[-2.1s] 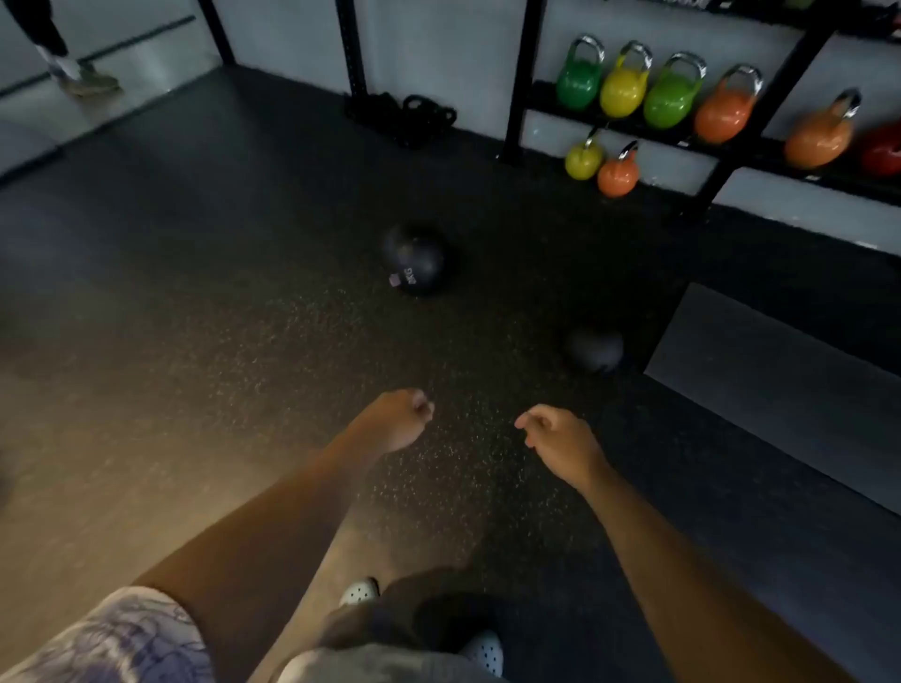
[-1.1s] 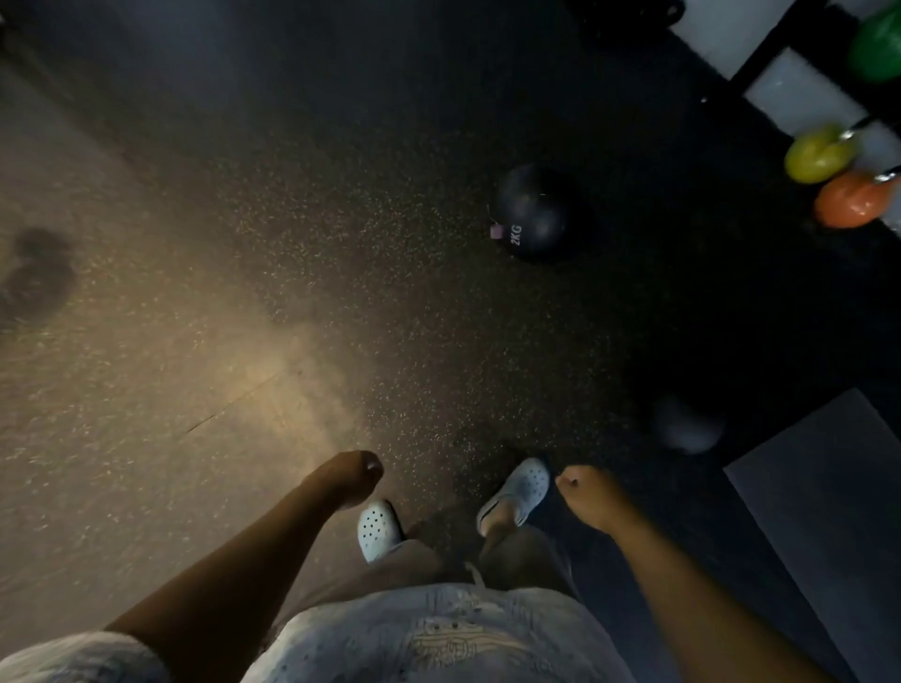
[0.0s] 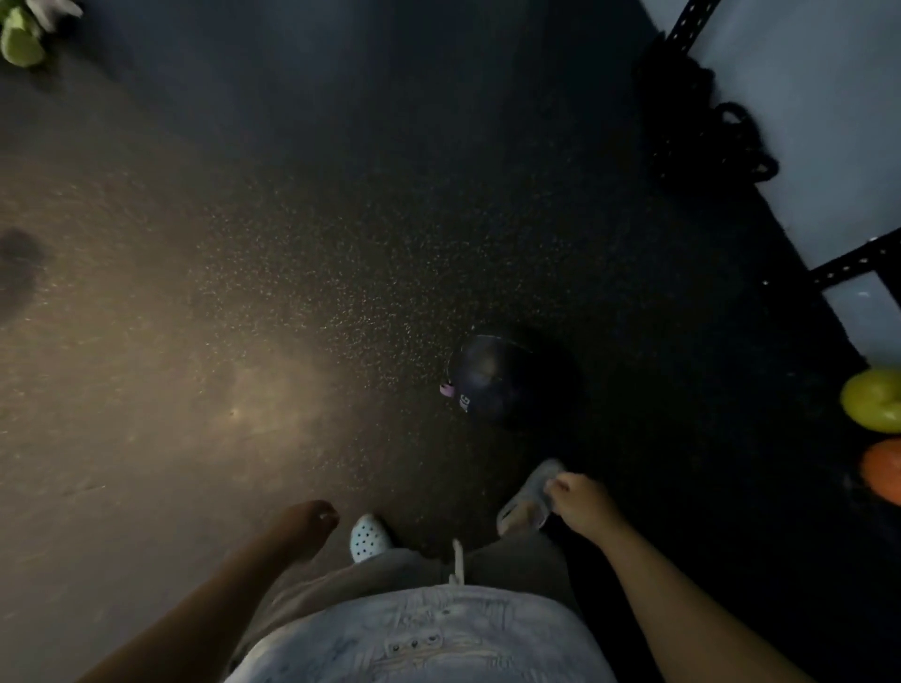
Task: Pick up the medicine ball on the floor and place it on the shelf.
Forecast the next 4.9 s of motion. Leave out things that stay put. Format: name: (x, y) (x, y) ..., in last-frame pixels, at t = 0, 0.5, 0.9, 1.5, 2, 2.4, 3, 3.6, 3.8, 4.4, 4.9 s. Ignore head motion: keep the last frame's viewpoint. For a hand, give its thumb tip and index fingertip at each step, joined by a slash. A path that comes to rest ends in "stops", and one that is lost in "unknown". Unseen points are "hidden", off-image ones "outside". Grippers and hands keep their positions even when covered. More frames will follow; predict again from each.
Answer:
medium black medicine ball with white stitching: (494, 376) (494, 376) (494, 376) (510, 366) (660, 273) outside hidden hidden hidden hidden hidden
left hand: (332, 508)/(332, 504) (427, 424)/(424, 434) (460, 366)/(461, 376) (461, 341)/(460, 355) (612, 190)/(590, 218) outside unknown
right hand: (552, 477)/(549, 497) (626, 356)/(621, 371) (578, 329)/(571, 341) (558, 329)/(551, 346) (774, 247)/(729, 269) outside unknown

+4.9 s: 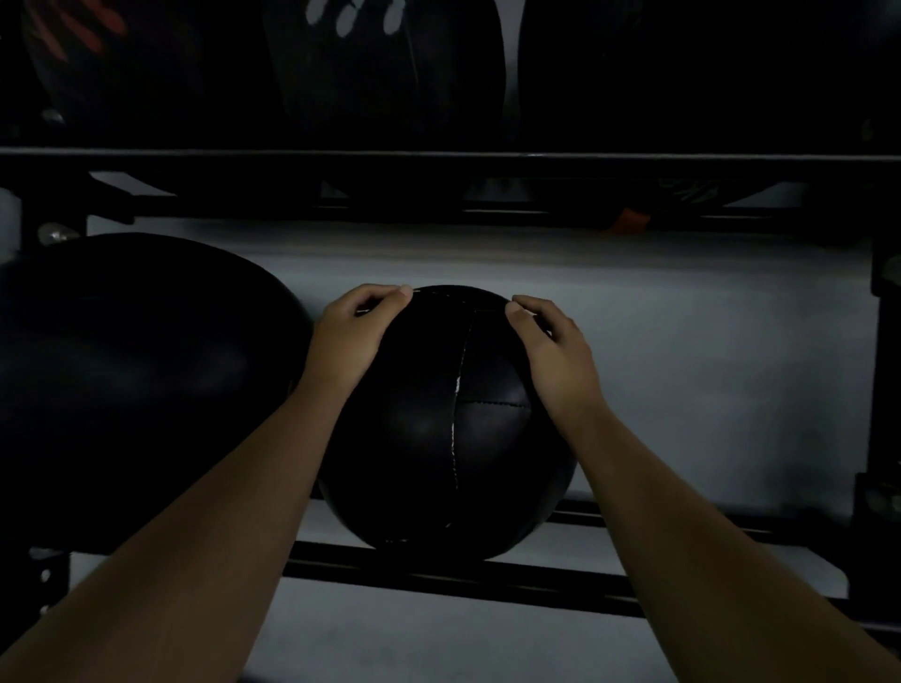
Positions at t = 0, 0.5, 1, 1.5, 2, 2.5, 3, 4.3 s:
medium black medicine ball with white stitching: (448, 423) (448, 425) (462, 370) stops
large black medicine ball: (711, 70) (711, 70) (711, 70) (689, 24) (679, 24) (695, 15) outside outside
left hand: (409, 290)/(413, 297) (412, 303)/(400, 295) (606, 164)/(587, 162) outside outside outside outside outside/(729, 254)
right hand: (514, 301)/(508, 295) (529, 312)/(529, 305) (797, 155)/(761, 189) outside outside outside outside outside

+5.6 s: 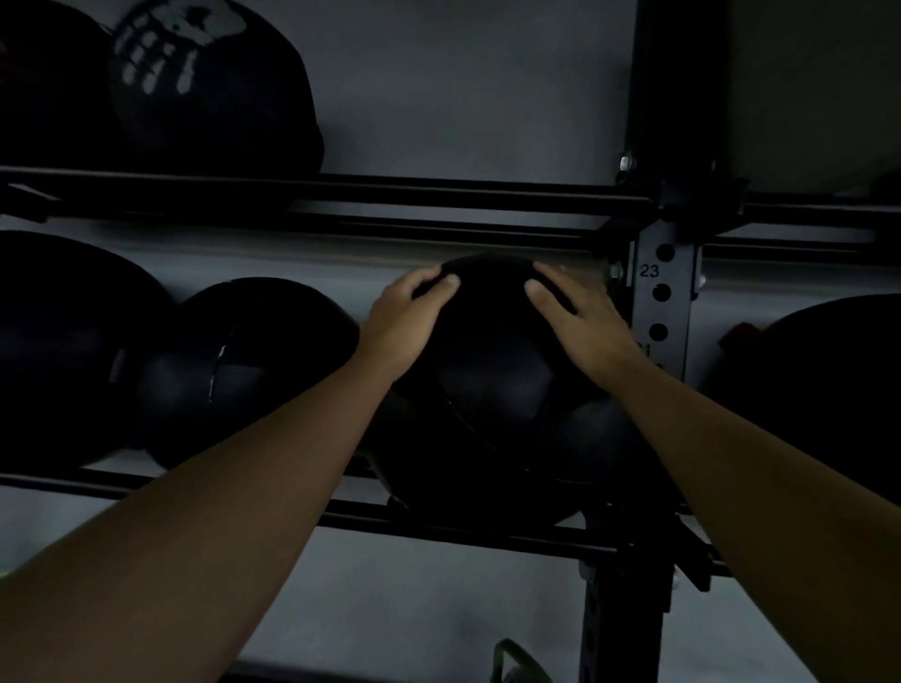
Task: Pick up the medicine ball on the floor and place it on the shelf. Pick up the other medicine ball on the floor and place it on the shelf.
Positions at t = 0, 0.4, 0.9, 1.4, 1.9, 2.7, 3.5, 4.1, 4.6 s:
large black medicine ball: (500, 391) (494, 386) (323, 410) stops
left hand: (459, 279)/(443, 269) (476, 293)/(436, 259) (467, 589)/(508, 534) outside unknown
right hand: (531, 280)/(532, 261) (528, 281)/(553, 256) (544, 448)/(588, 389) outside unknown

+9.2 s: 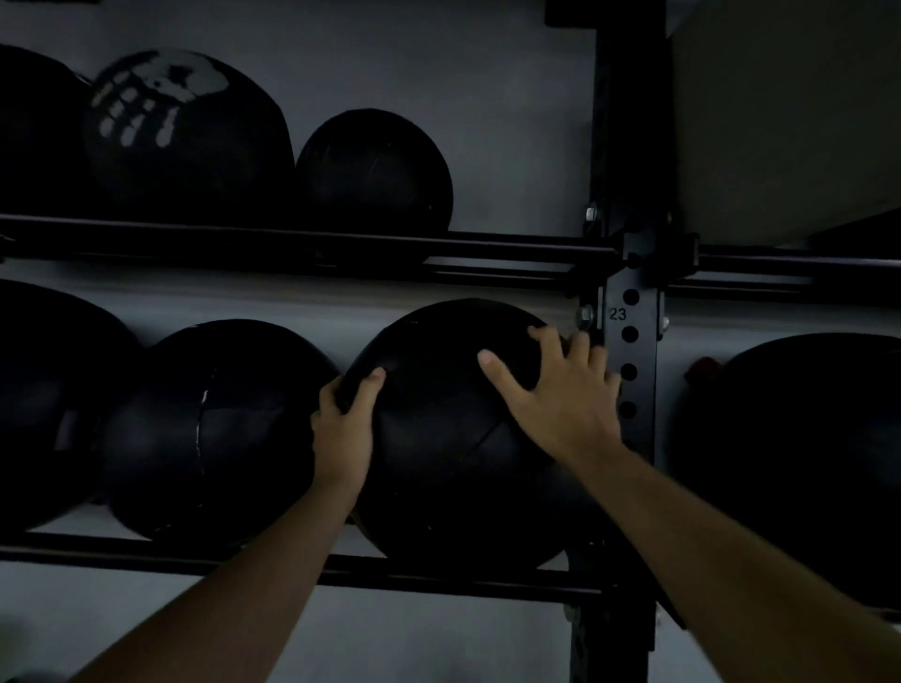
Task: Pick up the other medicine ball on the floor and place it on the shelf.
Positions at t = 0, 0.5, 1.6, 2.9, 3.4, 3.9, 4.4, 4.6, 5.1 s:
medium black medicine ball with white stitching: (225, 432) (225, 432) (194, 436) (222, 429) (205, 435) (223, 433) (207, 432) stops
large black medicine ball: (472, 434) (460, 435) (385, 422) stops
left hand: (378, 369)/(349, 372) (394, 362)/(376, 347) (187, 383)/(142, 361) (184, 342)/(193, 327) (153, 398)/(164, 353) (178, 371)/(189, 333) outside outside outside
right hand: (486, 351)/(528, 333) (481, 345)/(519, 318) (245, 342)/(287, 332) (229, 322)/(288, 321) (225, 356)/(266, 331) (251, 357)/(281, 337) outside/(49, 285) outside outside/(3, 283)

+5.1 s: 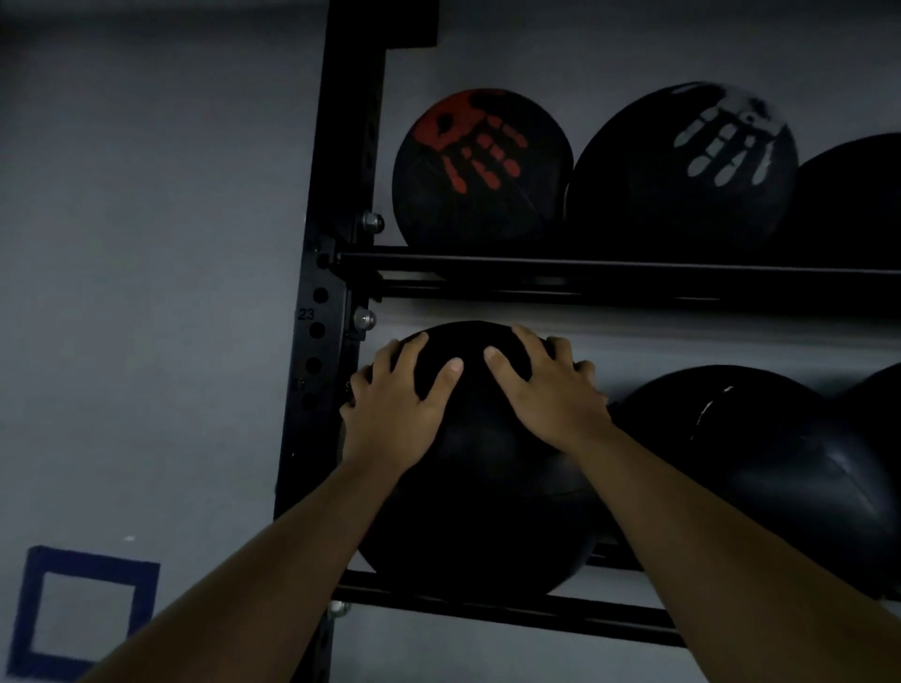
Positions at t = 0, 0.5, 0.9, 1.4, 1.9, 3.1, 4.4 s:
small black grooved medicine ball: (853, 204) (853, 204) (853, 204) (847, 214) (809, 205) (785, 204) (859, 186)
left hand: (452, 362)/(424, 333) (438, 357)/(418, 335) (683, 292)/(669, 265) outside outside outside/(890, 115) (690, 130)/(667, 95)
right hand: (488, 349)/(515, 324) (494, 365)/(512, 331) (771, 293)/(755, 265) outside outside outside/(896, 118) (733, 124)/(734, 89)

